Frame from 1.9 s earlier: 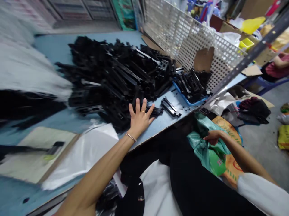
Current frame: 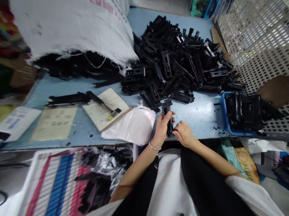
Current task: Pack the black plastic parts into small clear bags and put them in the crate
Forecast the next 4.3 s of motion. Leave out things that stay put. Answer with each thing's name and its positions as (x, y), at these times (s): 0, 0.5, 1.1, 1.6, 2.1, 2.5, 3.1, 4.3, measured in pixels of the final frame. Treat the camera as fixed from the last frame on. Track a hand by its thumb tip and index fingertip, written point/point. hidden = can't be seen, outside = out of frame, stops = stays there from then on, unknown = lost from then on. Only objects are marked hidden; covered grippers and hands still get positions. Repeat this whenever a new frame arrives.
black plastic part: (168, 118) (174, 124) (174, 125) (175, 127) (192, 131) stops
black plastic part: (182, 97) (181, 100) (183, 125) (161, 119) (176, 127) (191, 121) stops
black plastic part: hidden hidden hidden hidden (185, 76) (190, 79) (182, 110) (179, 124)
left hand: (170, 112)/(168, 108) (175, 119)/(173, 112) (184, 113)/(188, 122) (165, 113)/(159, 108) (172, 120)/(170, 112) (179, 101)/(177, 93) (182, 111)/(180, 103) (175, 120)/(173, 114)
right hand: (172, 134)/(174, 135) (188, 104)/(186, 102) (185, 107)/(186, 109) (170, 121)/(173, 122) (186, 89)/(188, 84) (198, 79)/(199, 79) (188, 102)/(187, 106) (179, 96)/(178, 91)

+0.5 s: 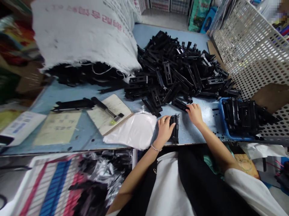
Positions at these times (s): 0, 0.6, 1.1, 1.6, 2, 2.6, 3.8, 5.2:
black plastic part: (174, 128) (175, 129) (175, 130) (191, 134) stops
black plastic part: (181, 105) (183, 128) (163, 123) (176, 130) (190, 124) stops
black plastic part: hidden hidden hidden (184, 83) (189, 86) (181, 114) (179, 128) hidden
black plastic part: hidden hidden hidden hidden hidden (174, 101) (172, 98) (175, 122)
left hand: (175, 123)/(173, 117) (184, 117)/(187, 126) (166, 118)/(159, 113) (172, 124)/(170, 116) (178, 106)/(176, 99) (182, 116)/(179, 107) (175, 124)/(173, 119) (176, 122)/(171, 111)
right hand: (187, 108)/(186, 107) (184, 112)/(186, 113) (170, 125)/(173, 127) (185, 94)/(187, 90) (196, 86)/(198, 86) (187, 107)/(187, 110) (179, 101)/(177, 97) (180, 111)/(179, 120)

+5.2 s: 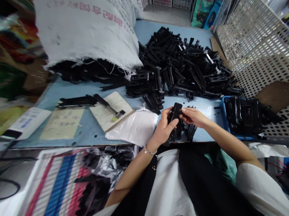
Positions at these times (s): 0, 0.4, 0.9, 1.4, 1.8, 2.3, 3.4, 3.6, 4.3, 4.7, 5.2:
black plastic part: (175, 119) (175, 118) (166, 118) (174, 126) (177, 118) stops
black plastic part: hidden hidden hidden (182, 90) (181, 86) (169, 115) (167, 124) (169, 125) (156, 118) (150, 116) (148, 119)
left hand: (177, 120)/(172, 109) (177, 118)/(172, 108) (167, 113)/(164, 107) (177, 125)/(169, 112) (181, 129)/(175, 116) (171, 110)/(164, 99) (163, 114)/(169, 118) (165, 116)/(168, 117) (143, 127)/(141, 129) (140, 128)/(134, 126) (130, 130)/(137, 130)
right hand: (181, 108)/(180, 118) (182, 106)/(182, 115) (169, 136)/(171, 138) (187, 118)/(185, 115) (183, 88)/(182, 79) (175, 120)/(174, 112) (191, 124)/(189, 119) (177, 137)/(176, 125) (161, 129)/(158, 127) (154, 128)/(151, 127) (151, 129)/(149, 127)

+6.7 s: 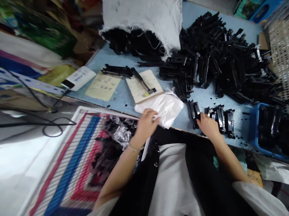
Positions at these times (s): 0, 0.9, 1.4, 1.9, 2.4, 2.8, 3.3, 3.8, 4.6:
black plastic part: (221, 118) (221, 118) (221, 118) (221, 118) (221, 118) (221, 118) (221, 118) (221, 118) (202, 118)
black plastic part: (211, 121) (211, 121) (211, 121) (211, 121) (209, 121) (201, 115) (181, 108) (176, 115) hidden
black plastic part: (195, 114) (181, 119) (184, 117) (160, 123) hidden hidden hidden hidden hidden
small clear bag: (163, 111) (165, 111) (166, 109) (157, 116) hidden hidden hidden hidden hidden
small clear bag: hidden hidden hidden hidden (163, 110) (165, 110) (166, 112) (172, 111) (120, 131)
left hand: (158, 118)/(157, 115) (158, 109)/(166, 105) (161, 124)/(169, 113) (160, 138)/(163, 131) unknown
right hand: (199, 120)/(201, 115) (185, 124)/(179, 127) (183, 122)/(177, 123) (178, 135)/(173, 129) (209, 128)/(214, 122) (201, 122)/(200, 116) (182, 118)/(181, 117) (178, 124)/(178, 125) (203, 122)/(197, 118)

